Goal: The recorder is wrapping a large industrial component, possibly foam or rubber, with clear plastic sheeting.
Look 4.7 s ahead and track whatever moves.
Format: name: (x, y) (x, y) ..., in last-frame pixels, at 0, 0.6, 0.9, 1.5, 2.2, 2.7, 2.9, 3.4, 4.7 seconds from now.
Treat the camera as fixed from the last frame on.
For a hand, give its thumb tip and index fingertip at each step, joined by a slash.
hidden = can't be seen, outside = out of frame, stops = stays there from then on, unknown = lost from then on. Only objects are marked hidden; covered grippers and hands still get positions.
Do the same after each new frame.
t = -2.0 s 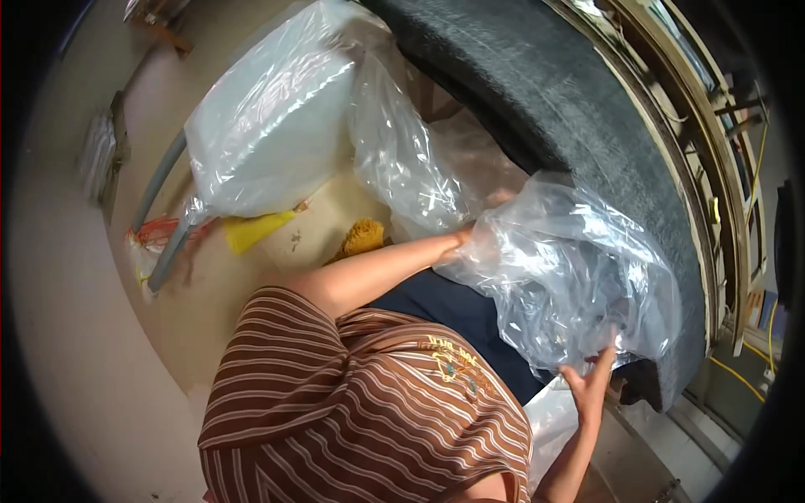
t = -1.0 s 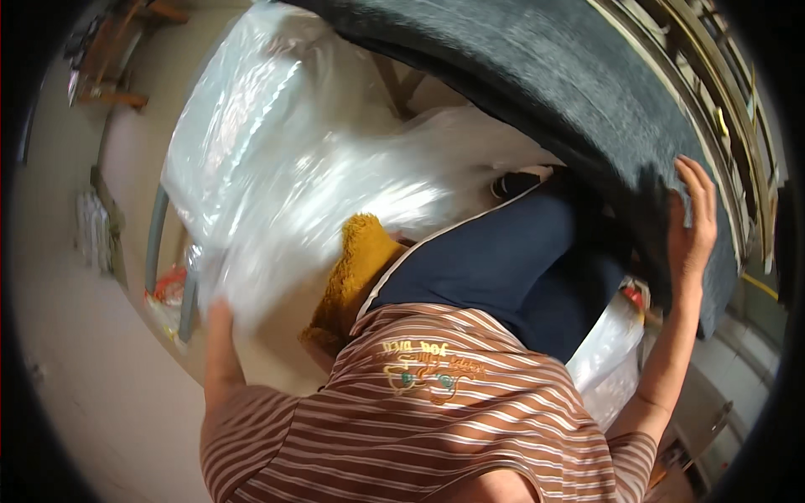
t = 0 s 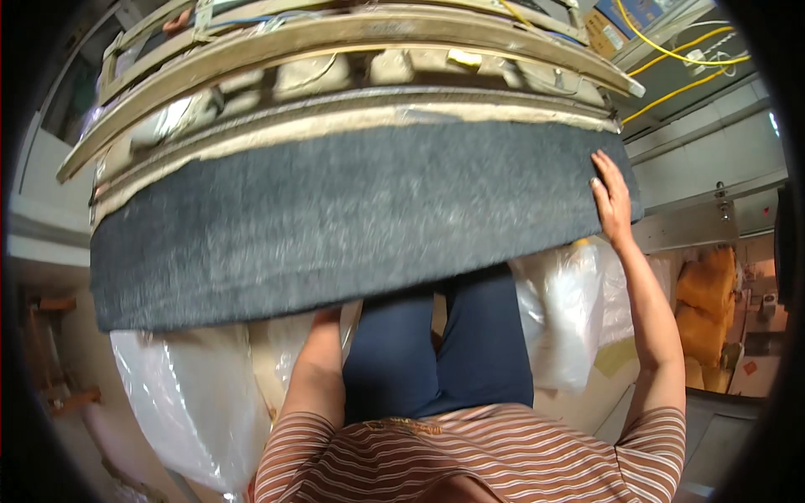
clear plastic sheet: (560, 314) (560, 314) (560, 314) (560, 314) (587, 304) (641, 332) (648, 333) (431, 271) (392, 250)
left hand: (313, 316)/(294, 304) (275, 322)/(264, 311) (251, 361)/(246, 350) (279, 361)/(269, 361) (428, 286)/(406, 296) (546, 343)/(542, 331) (507, 357)/(503, 344) (57, 288)/(52, 275) (213, 255)/(181, 241)
right hand: (596, 183)/(596, 159) (585, 177)/(591, 157) (594, 178)/(596, 168) (542, 267)/(540, 266) (574, 300)/(572, 297) (626, 307)/(625, 304) (700, 273)/(702, 268) (561, 190)/(574, 162) (615, 163)/(628, 149)

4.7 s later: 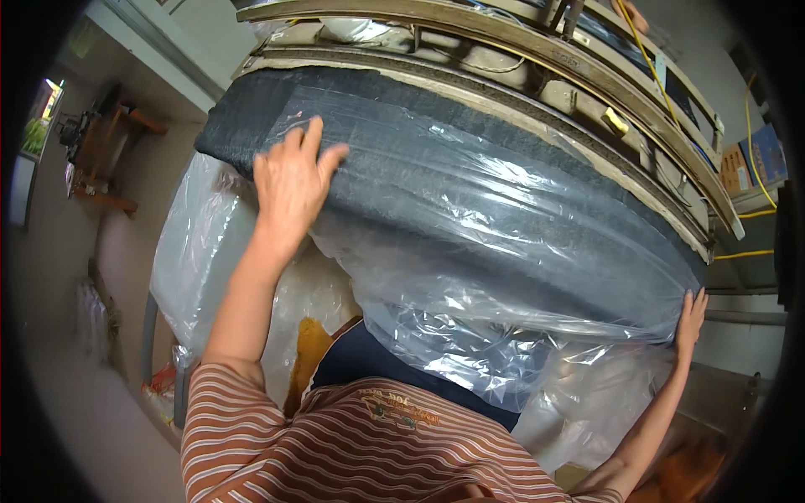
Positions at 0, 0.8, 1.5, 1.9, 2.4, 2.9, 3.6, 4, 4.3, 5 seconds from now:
clear plastic sheet: (484, 239) (427, 219) (471, 203) (434, 211) (382, 218) stops
clear plastic sheet: (201, 251) (201, 251) (199, 254) (188, 257) (139, 291) (350, 328) (457, 408) (446, 361) (462, 298) (474, 247)
left hand: (339, 153)/(318, 127) (214, 168)/(217, 167) (210, 213)/(203, 213) (198, 198)/(201, 196) (210, 275)/(218, 272) (286, 373)/(284, 359) (448, 329)/(445, 304) (271, 219)/(257, 193) (266, 89)/(268, 75) (321, 140)/(310, 135)
right hand: (688, 296)/(705, 290) (623, 238)/(626, 205) (637, 207)/(640, 183) (621, 198)/(630, 159) (287, 314)/(271, 281) (688, 443)/(700, 413) (664, 387)/(670, 365) (641, 340)/(630, 344) (669, 322)/(662, 327) (653, 327)/(654, 331)

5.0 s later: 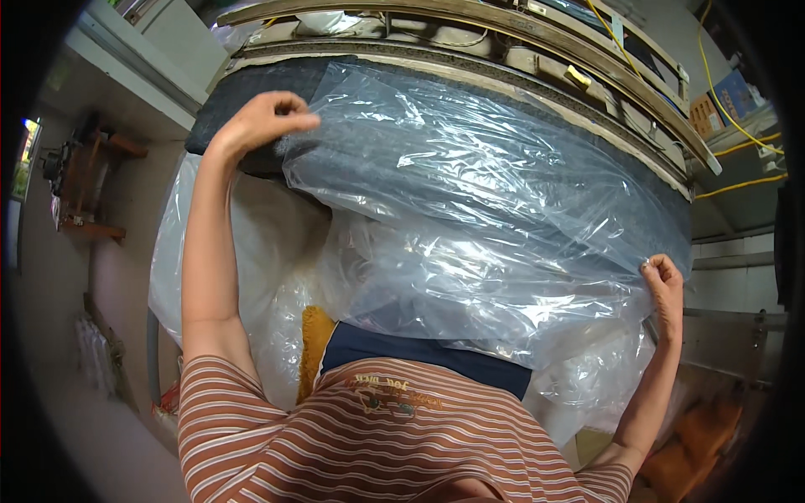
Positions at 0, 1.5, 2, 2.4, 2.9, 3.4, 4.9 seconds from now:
clear plastic sheet: (503, 214) (489, 224) (508, 241) (504, 245) (517, 257) (508, 193) (526, 187)
clear plastic sheet: (465, 214) (487, 277) (483, 277) (475, 272) (491, 274) (495, 220) (505, 205)
left hand: (316, 122)/(303, 120) (213, 77)/(202, 81) (215, 75)/(206, 78) (200, 74)/(194, 78) (159, 114)/(158, 113) (211, 73)/(209, 75) (184, 61)/(188, 61)
right hand: (646, 267)/(648, 271) (650, 350)/(653, 354) (654, 268)/(653, 270) (643, 252)/(640, 267) (649, 250)/(654, 251) (691, 182)/(688, 182) (665, 195)/(670, 194)

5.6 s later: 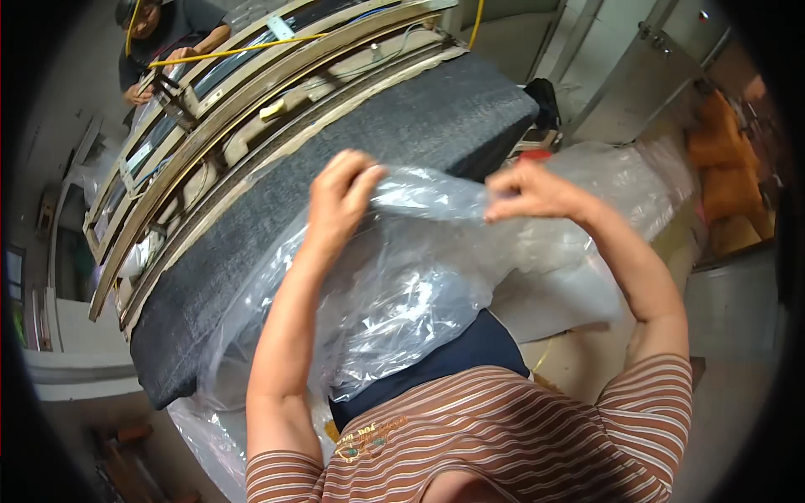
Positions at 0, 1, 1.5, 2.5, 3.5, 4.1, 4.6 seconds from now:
clear plastic sheet: (377, 277) (373, 213) (304, 249) (328, 237) (367, 226) (372, 232) (324, 229)
clear plastic sheet: (377, 296) (395, 276) (312, 322) (282, 347) (370, 255) (376, 262) (328, 253)
left hand: (372, 176)/(367, 176) (147, 370)/(152, 377) (148, 311)/(149, 315) (148, 307)/(148, 308) (149, 360)/(149, 361) (144, 414)/(141, 408) (124, 349)/(125, 348)
right hand: (499, 219)/(512, 211) (516, 92)/(516, 79) (499, 57)/(508, 60) (459, 362)/(465, 362) (450, 97)/(456, 90) (443, 84)/(446, 80) (432, 52)/(434, 53)

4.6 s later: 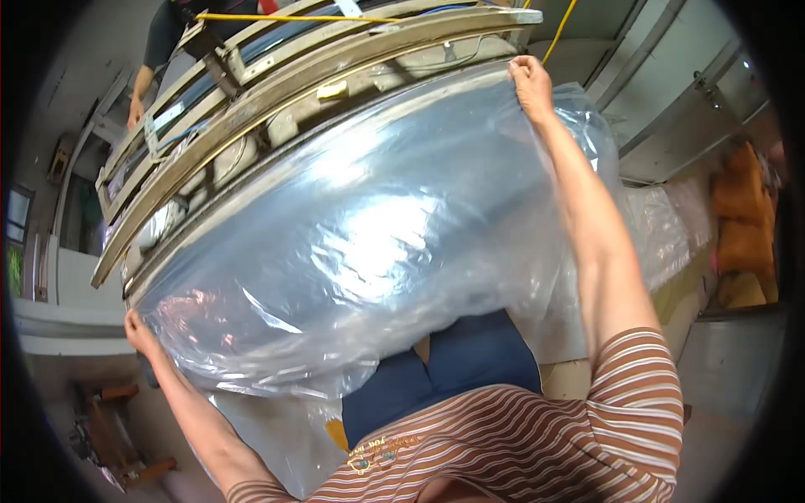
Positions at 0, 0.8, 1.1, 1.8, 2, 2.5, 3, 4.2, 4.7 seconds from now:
clear plastic sheet: (371, 226) (383, 218) (379, 216) (459, 285) (488, 277) (515, 238) (395, 245) (387, 244) (391, 253)
clear plastic sheet: (371, 251) (379, 241) (374, 240) (442, 308) (450, 294) (462, 274) (381, 295) (334, 317) (356, 284)
left hand: (129, 311)/(131, 309) (129, 289)/(131, 291) (133, 281)/(135, 279) (458, 191)/(448, 172) (353, 190)/(354, 192) (165, 311)/(170, 320) (168, 316)/(173, 323) (174, 273)/(178, 274) (184, 275)/(185, 278)
right hand: (510, 64)/(510, 65) (517, 56)/(531, 60) (523, 48)/(527, 58) (534, 191)/(545, 183) (620, 284)/(627, 278) (647, 70)/(651, 74) (558, 95)/(559, 89) (402, 353)/(404, 335) (488, 161)/(484, 173)

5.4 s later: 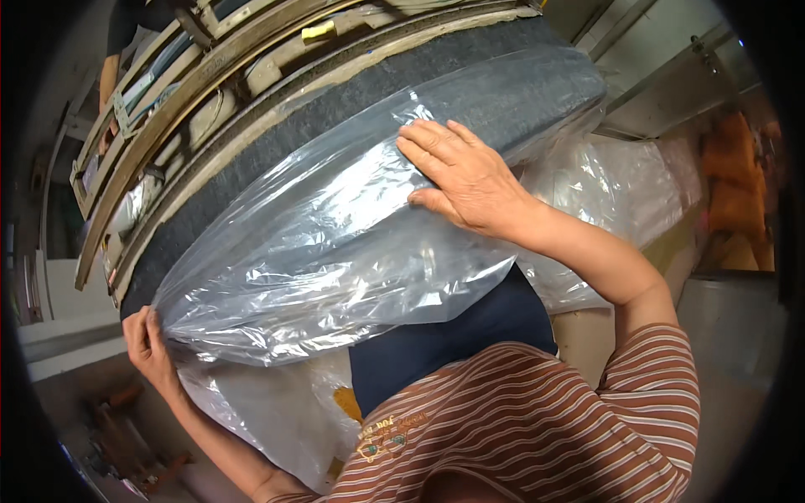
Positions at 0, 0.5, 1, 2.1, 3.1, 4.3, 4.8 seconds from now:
clear plastic sheet: (377, 207) (403, 220) (350, 187) (350, 174) (463, 212) (503, 205) (444, 183)
clear plastic sheet: (346, 251) (376, 260) (333, 218) (332, 196) (441, 246) (470, 240) (426, 248)
left hand: (150, 316)/(148, 311) (167, 387)/(164, 381) (145, 243)/(145, 240) (156, 213)/(149, 221) (405, 123)/(418, 88) (127, 324)/(126, 326) (115, 329)/(112, 329)
right hand: (415, 190)/(409, 136) (417, 99)/(423, 85) (433, 11)/(435, 12) outside/(453, 2) (463, 145)/(448, 99) (652, 13)/(656, 4) (542, 38)/(551, 19)

